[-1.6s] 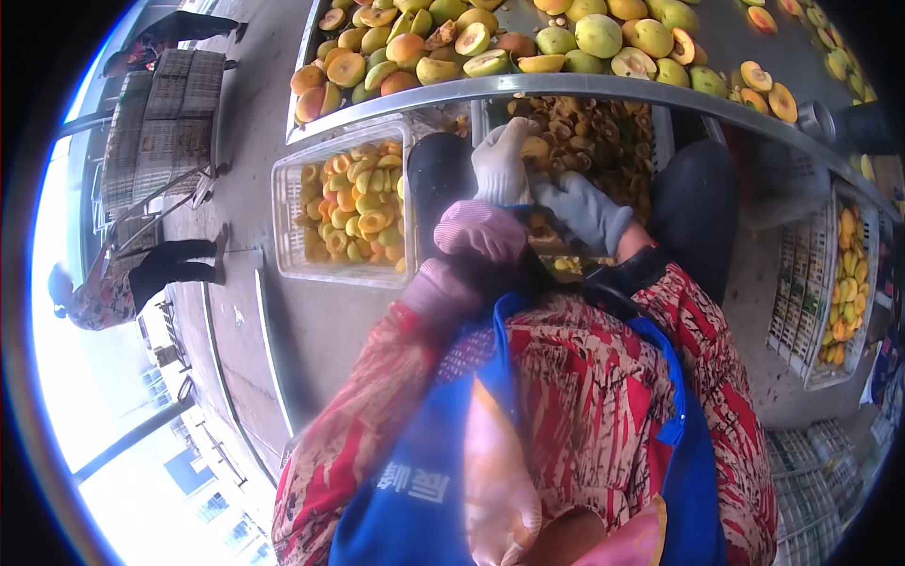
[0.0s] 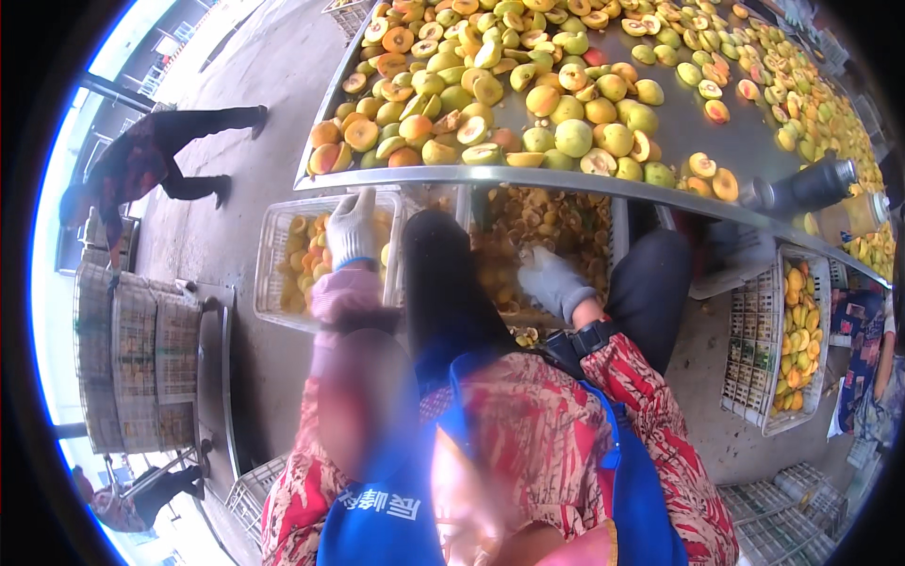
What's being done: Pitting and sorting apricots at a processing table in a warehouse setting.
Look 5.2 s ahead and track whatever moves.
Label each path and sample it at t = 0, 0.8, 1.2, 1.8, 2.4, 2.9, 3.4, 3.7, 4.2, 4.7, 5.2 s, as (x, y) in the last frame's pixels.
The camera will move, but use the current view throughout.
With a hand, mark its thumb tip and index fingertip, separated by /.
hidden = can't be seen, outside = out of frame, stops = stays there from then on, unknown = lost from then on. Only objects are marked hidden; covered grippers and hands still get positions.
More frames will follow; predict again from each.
metal pitting knife: (520, 256) (540, 207) (519, 213) (521, 232) (514, 234) (509, 244) (518, 247) hidden hidden hidden hidden
pale yellow apricot half: hidden (512, 132) (504, 205) (511, 221) (503, 227) (504, 231) (507, 234) (511, 233) (512, 240) (523, 244) (402, 208)
left hand: (377, 195)/(369, 188) (491, 105)/(525, 120) (494, 200)/(502, 184) (499, 210)/(515, 200) (483, 203)/(500, 205) (493, 201)/(505, 211) (496, 203)/(509, 213) (499, 200)/(511, 210) (508, 212)/(516, 221) (519, 213)/(529, 227) (394, 176)/(397, 179)
right hand: (528, 266)/(536, 264) (537, 232)/(528, 239) (514, 232)/(512, 236) (519, 256)/(525, 254) (505, 244)/(513, 254) (500, 256)/(500, 259) (504, 269)/(509, 269) (495, 273)/(493, 272) (503, 283)/(504, 290) (519, 294)/(540, 302) (529, 280)/(530, 261)

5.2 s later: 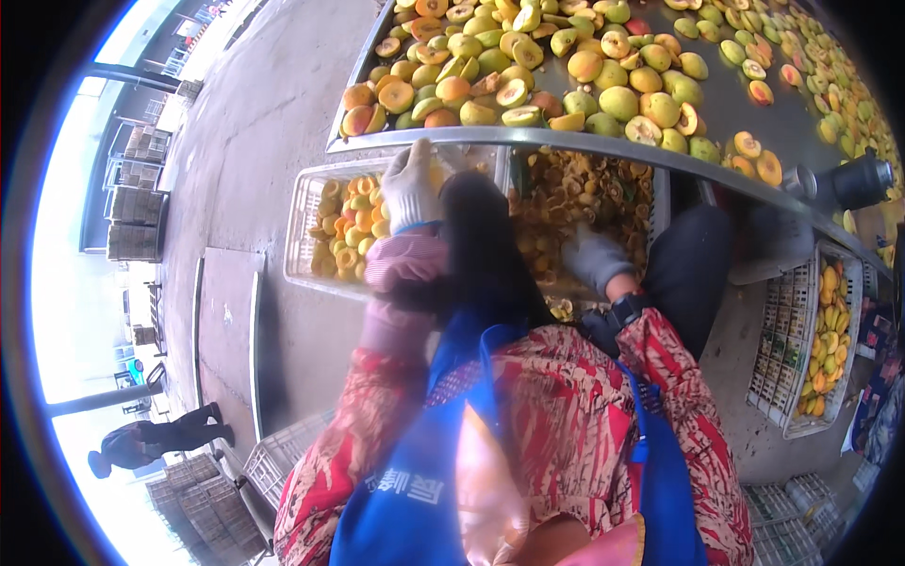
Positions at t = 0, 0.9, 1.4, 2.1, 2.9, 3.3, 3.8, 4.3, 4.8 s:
metal pitting knife: hidden (610, 167) (606, 180) (550, 202) (553, 213) hidden hidden hidden (562, 238)
orange apricot half: hidden hidden (595, 94) (537, 191) (543, 198) (545, 202) (544, 207) (559, 207) (466, 171)
left hand: (428, 140)/(432, 144) (564, 81)/(560, 70) (595, 100)/(580, 85) (524, 170)/(538, 165) (528, 162)/(549, 176) (540, 169)/(553, 187) (528, 172)/(547, 185) (552, 182)/(559, 193) (454, 140)/(454, 141)
right hand: (566, 252)/(568, 233) (593, 174)/(592, 178) (594, 187)/(590, 189) (546, 225)/(552, 224) (543, 236)/(547, 224) (539, 245)/(537, 246) (541, 252)/(542, 261) (553, 261)/(562, 272) (562, 255)/(564, 257)

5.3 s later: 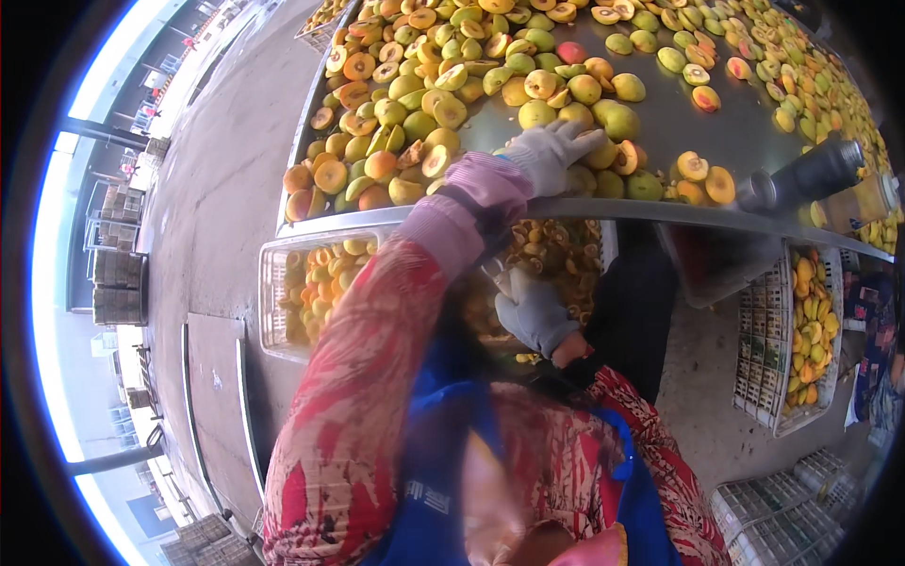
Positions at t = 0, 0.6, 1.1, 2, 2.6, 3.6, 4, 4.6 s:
metal pitting knife: (496, 275) (520, 251) (489, 260) (488, 272) (490, 281) hidden hidden hidden
large yellow apricot half: (580, 146) (467, 163) (473, 252) (479, 258) (483, 260) (487, 262) (488, 263) (501, 267)
left hand: (578, 168)/(589, 126) (430, 139)/(477, 144) (449, 232)/(469, 222) (465, 237)/(473, 235) (469, 226)/(484, 234) (475, 228)/(488, 240) (473, 227)/(490, 239) (490, 243)/(500, 253)
right hand: (502, 294)/(512, 285) (509, 272)/(509, 276) (487, 285)/(493, 280) (478, 296)/(481, 285) (476, 299)/(477, 291) (479, 307)/(477, 311) (485, 311)/(484, 319) (494, 331)/(516, 336)

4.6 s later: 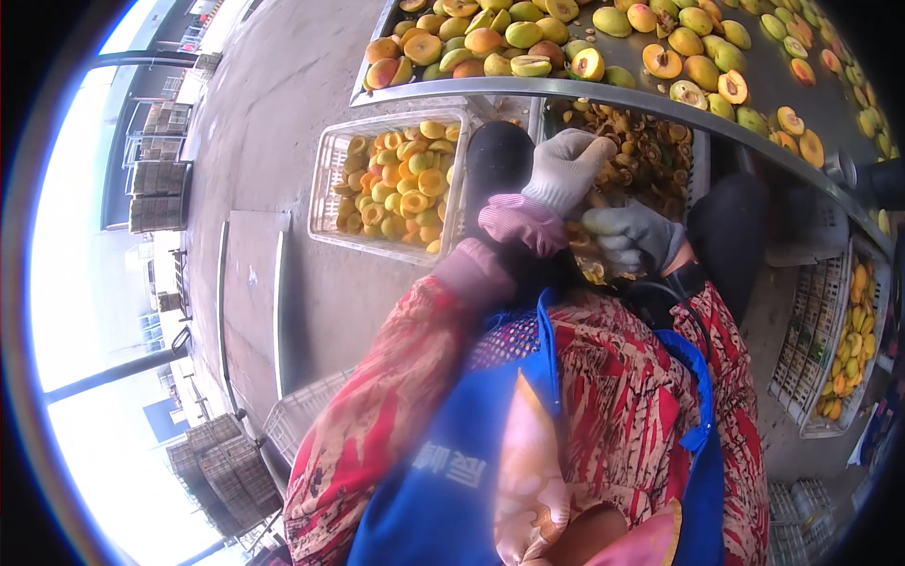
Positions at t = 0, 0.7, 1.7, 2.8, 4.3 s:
metal pitting knife: hidden hidden (578, 192) (618, 148) (593, 161)
large yellow apricot half: (600, 160) (574, 137) hidden hidden hidden
orange apricot half: (662, 61) (662, 61) (661, 58) (599, 150) (587, 139)
left hand: (593, 132)/(599, 147) (551, 98)/(564, 105) (666, 62)/(664, 51) (582, 144)/(586, 140) (560, 116)/(584, 118)
right hand: (590, 221)/(613, 230) (584, 209)/(588, 212) (601, 209)/(603, 204) (604, 168)/(603, 166) (578, 184)/(592, 167)

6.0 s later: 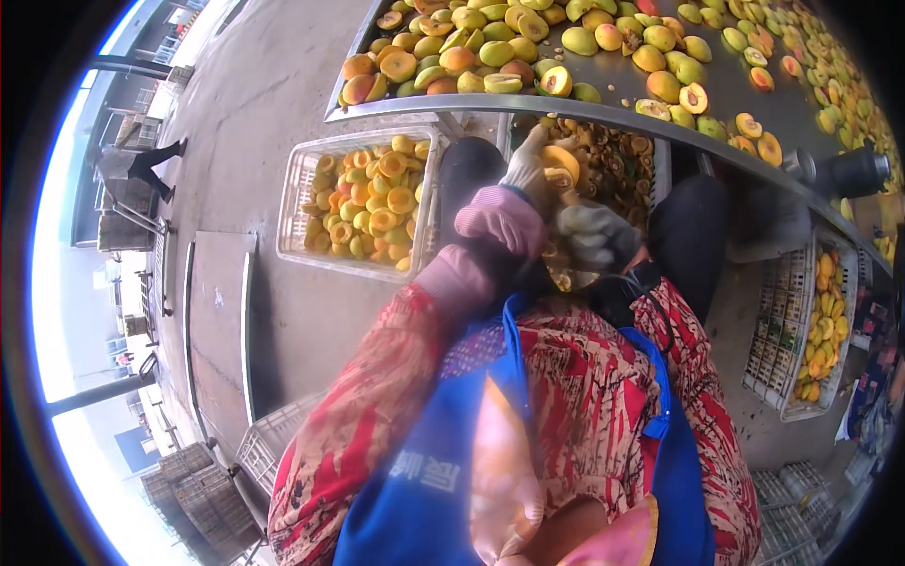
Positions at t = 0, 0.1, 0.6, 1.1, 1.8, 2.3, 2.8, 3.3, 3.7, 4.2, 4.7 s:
metal pitting knife: hidden (571, 185) (560, 185) (562, 181) (560, 175) (559, 170) (548, 174) (550, 175) (545, 177) hidden hidden
pale yellow-green apricot half: hidden hidden hidden hidden (568, 162) (532, 159) (538, 162) (542, 165) (538, 165) (539, 173) (546, 168)
left hand: (541, 123)/(570, 146) (514, 112)/(544, 125) (501, 94)/(500, 83) (536, 7)/(523, 4) (563, 169)/(589, 131) (501, 135)/(535, 138) (518, 135)/(542, 144) (523, 136)/(545, 145) (521, 131)/(543, 139) (525, 129)/(548, 151) (538, 129)/(552, 152)
right hand: (574, 216)/(591, 232) (576, 211)/(590, 228) (560, 204)/(565, 172) (561, 200)/(570, 176) (594, 162)/(575, 148) (555, 192)/(558, 194) (545, 195)/(557, 183) (537, 198)/(538, 182) (532, 199)/(537, 185) (529, 217)/(534, 199) (531, 221)/(525, 214)

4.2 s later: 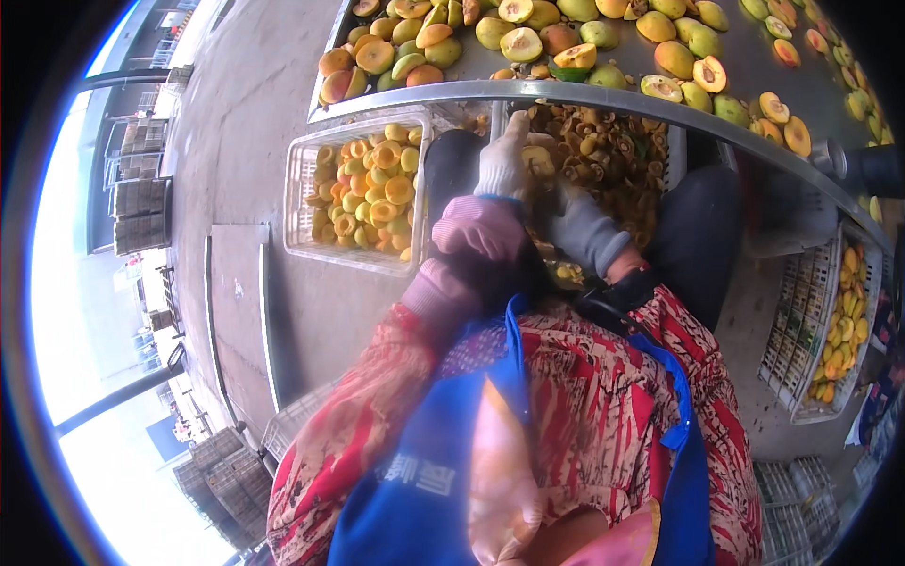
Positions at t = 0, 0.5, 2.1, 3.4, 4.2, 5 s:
metal pitting knife: hidden hidden (578, 163) (549, 154) (556, 161) hidden
left hand: (517, 114)/(545, 136) (531, 113)/(549, 137) (388, 103)/(372, 105) (512, 116)/(532, 113) (521, 129)/(533, 119) (534, 114)/(549, 129)
right hand: (525, 211)/(532, 188) (528, 216)/(522, 206) (570, 184)/(575, 174) (546, 186)/(548, 167) (550, 194)/(559, 176) (530, 195)/(533, 184)

